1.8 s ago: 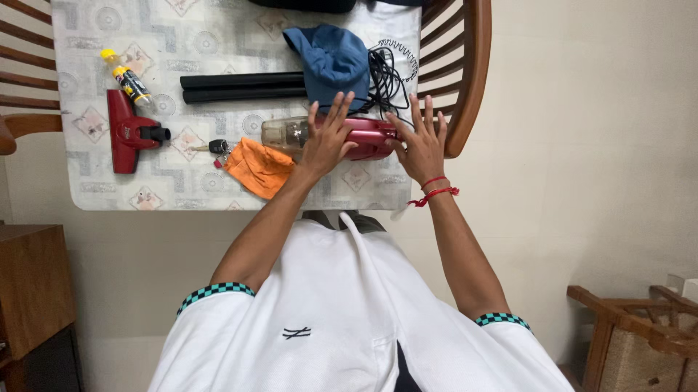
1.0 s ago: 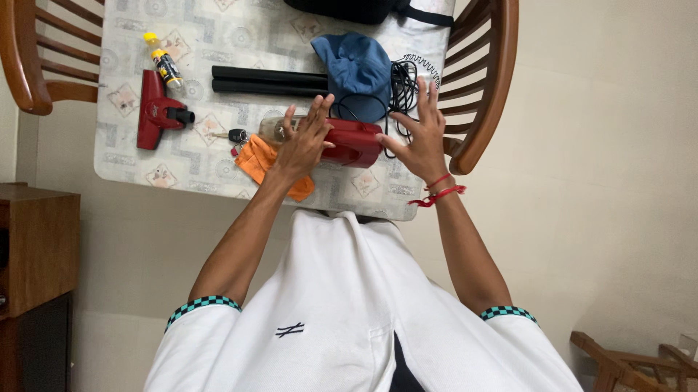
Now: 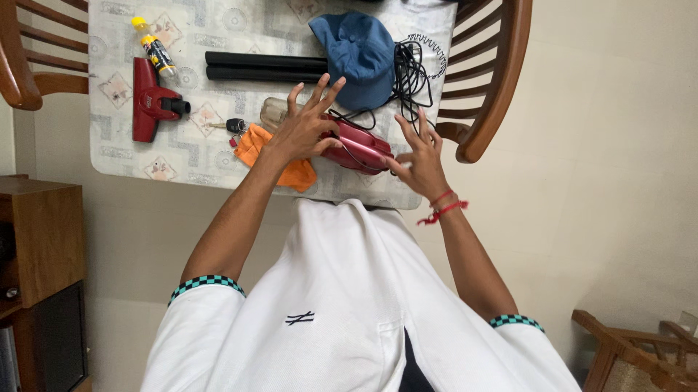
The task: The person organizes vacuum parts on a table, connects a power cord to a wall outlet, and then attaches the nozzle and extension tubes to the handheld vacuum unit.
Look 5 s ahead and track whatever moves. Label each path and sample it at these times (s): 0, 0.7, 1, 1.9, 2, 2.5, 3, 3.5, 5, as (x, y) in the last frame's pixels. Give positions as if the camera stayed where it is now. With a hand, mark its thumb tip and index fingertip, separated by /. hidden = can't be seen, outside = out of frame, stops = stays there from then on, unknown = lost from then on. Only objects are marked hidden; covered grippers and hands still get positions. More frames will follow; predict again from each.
red handheld vacuum cleaner: (336, 139) (336, 136) (361, 129) (382, 112) (377, 102) (347, 91) (361, 108) (348, 156) (323, 136)
left hand: (340, 149)/(333, 140) (321, 147)/(312, 140) (319, 158)/(316, 156) (339, 155)/(338, 141) (335, 144)/(339, 127) (362, 177)/(365, 165) (308, 155)/(306, 101) (341, 181)/(341, 148) (327, 144)/(322, 141)
right hand: (381, 163)/(392, 164) (355, 152)/(364, 147) (387, 145)/(396, 144) (397, 146)/(411, 145) (394, 141)/(406, 137) (383, 126)/(390, 125) (403, 148)/(410, 140) (354, 180)/(364, 168) (377, 150)/(383, 137)

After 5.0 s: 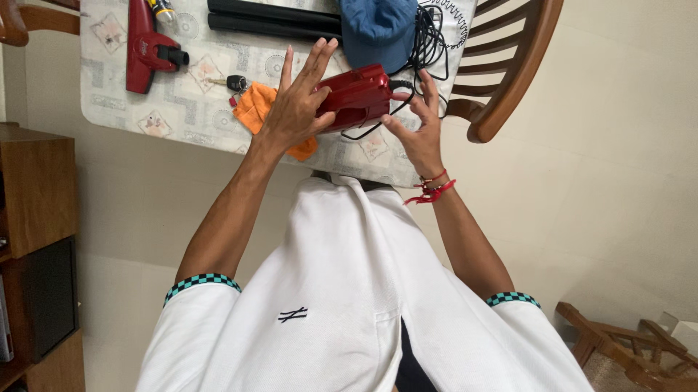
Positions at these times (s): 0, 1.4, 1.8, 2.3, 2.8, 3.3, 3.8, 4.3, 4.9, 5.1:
red handheld vacuum cleaner: (329, 102) (307, 125) stops
black power cord with plug: (429, 41) (429, 41) (429, 41) (429, 41) (429, 41) (429, 41) (417, 47) (418, 99) (432, 166) (439, 167)
blue cap: (377, 28) (377, 28) (377, 28) outside outside outside outside hidden hidden hidden
black wavy wire hairband: (458, 16) (458, 16) (462, 10) outside outside outside outside hidden hidden hidden
left hand: (333, 110)/(328, 106) (370, 115)/(362, 75) (377, 59)/(377, 30) outside outside (344, 51)/(340, 1) (369, 76)/(365, 38) (420, 100)/(416, 68) (423, 149)/(426, 151) (427, 151)/(434, 147)
right hand: (386, 120)/(394, 106) (440, 61)/(445, 47) (449, 47)/(450, 49) (419, 17)/(418, 13) outside (442, 23)/(442, 8) (427, 46)/(439, 33) (429, 105)/(438, 101) (453, 197)/(460, 196) (476, 236)/(479, 235)

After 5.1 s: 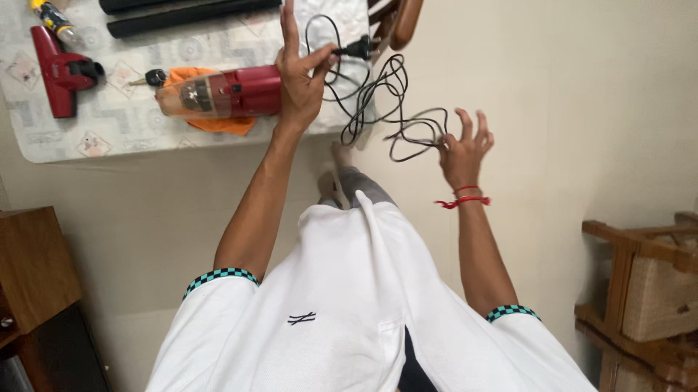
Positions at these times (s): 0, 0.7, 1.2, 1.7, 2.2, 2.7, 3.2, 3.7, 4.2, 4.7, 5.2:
black power cord with plug: (371, 87) (488, 129) (571, 73) outside outside outside outside outside outside outside outside
left hand: (336, 59)/(340, 50) (500, 137)/(504, 129) (595, 81)/(591, 71) outside outside outside outside outside outside outside outside
right hand: (438, 148)/(440, 145) (511, 145)/(537, 118) (638, 85)/(652, 60) outside outside outside outside outside outside outside outside

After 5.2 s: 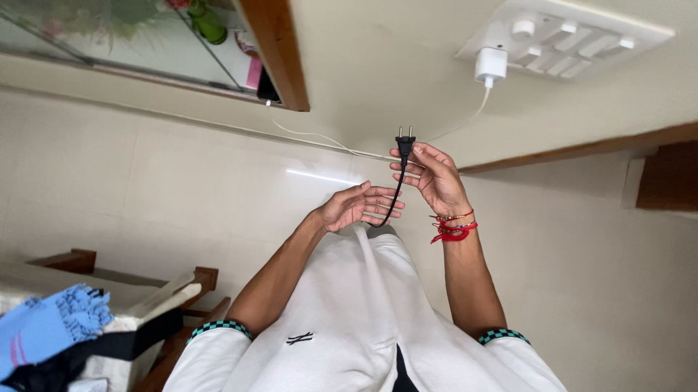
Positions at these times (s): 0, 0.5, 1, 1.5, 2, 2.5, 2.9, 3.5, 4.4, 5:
black power cord with plug: (405, 148) (413, 157) (557, 136) (529, 122) (502, 109) (511, 108) (499, 119) (402, 140) (333, 129) (323, 128)
white phone charger with cable: (491, 65) (491, 65) (491, 65) (489, 68) (488, 69) (489, 67) (496, 91) (299, 159) (259, 85) (250, 84)
left hand: (368, 180)/(398, 193) (383, 190)/(415, 193) (455, 104)/(469, 101) (487, 65)/(474, 77) (430, 57)/(449, 80) (494, 65)/(483, 79) (496, 97)/(483, 102) (305, 160)/(295, 161) (262, 88)/(256, 92) (252, 91)/(252, 92)
right hand: (420, 149)/(404, 144) (422, 161)/(409, 153) (562, 144)/(551, 136) (530, 129)/(526, 119) (496, 121)/(532, 58) (511, 116)/(516, 98) (502, 127)/(500, 108) (405, 148)/(402, 130) (333, 136)/(335, 131) (322, 135)/(325, 130)

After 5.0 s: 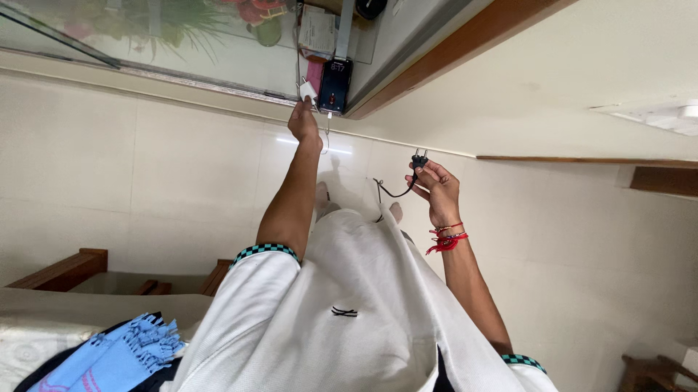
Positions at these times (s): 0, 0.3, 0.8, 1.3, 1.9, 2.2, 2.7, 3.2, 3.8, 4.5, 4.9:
black power cord with plug: (419, 162) (418, 160) (424, 162) (503, 149) (645, 137) (641, 136) (638, 122) stops
left hand: (308, 100)/(304, 97) (288, 106)/(293, 106) (293, 113)/(311, 109) (450, 168)/(458, 172) (584, 187)/(594, 193) (583, 184)/(590, 190) (585, 169)/(603, 181) (538, 161)/(576, 155) (373, 178)/(382, 162) (298, 128)/(307, 131) (330, 111)/(331, 124)
right hand: (419, 171)/(418, 162) (418, 168)/(417, 160) (423, 170)/(421, 161) (505, 157)/(498, 148) (641, 146)/(628, 136) (638, 143)/(621, 133) (638, 129)/(619, 123) (657, 125)/(605, 135) (466, 169)/(447, 173) (338, 115)/(331, 117) (331, 122)/(328, 120)

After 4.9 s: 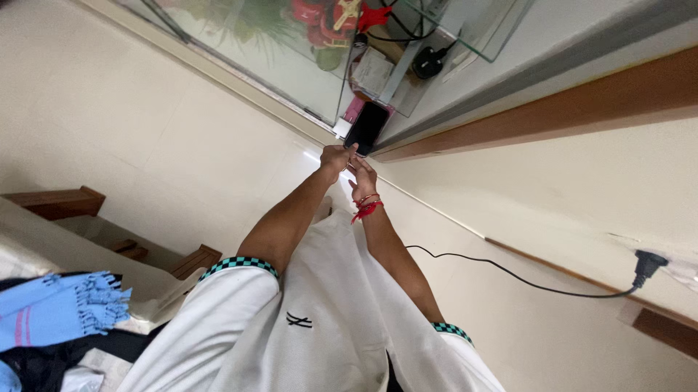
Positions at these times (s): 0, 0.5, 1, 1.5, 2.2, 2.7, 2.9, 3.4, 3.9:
white phone charger with cable: (341, 128) (341, 131) (344, 128) (342, 122) (343, 151) (274, 280) (246, 353) outside outside
left hand: (356, 144)/(352, 156) (360, 141)/(353, 154) (359, 137)/(349, 146) (347, 137)/(345, 141) (342, 149)/(338, 150) (278, 282)/(273, 271) (254, 345)/(250, 334) outside outside
right hand: (353, 154)/(351, 152) (354, 153)/(352, 154) (352, 161)/(348, 159) (363, 151)/(361, 151) (377, 170)/(372, 167) (320, 234)/(315, 229) (272, 302)/(272, 295) outside outside

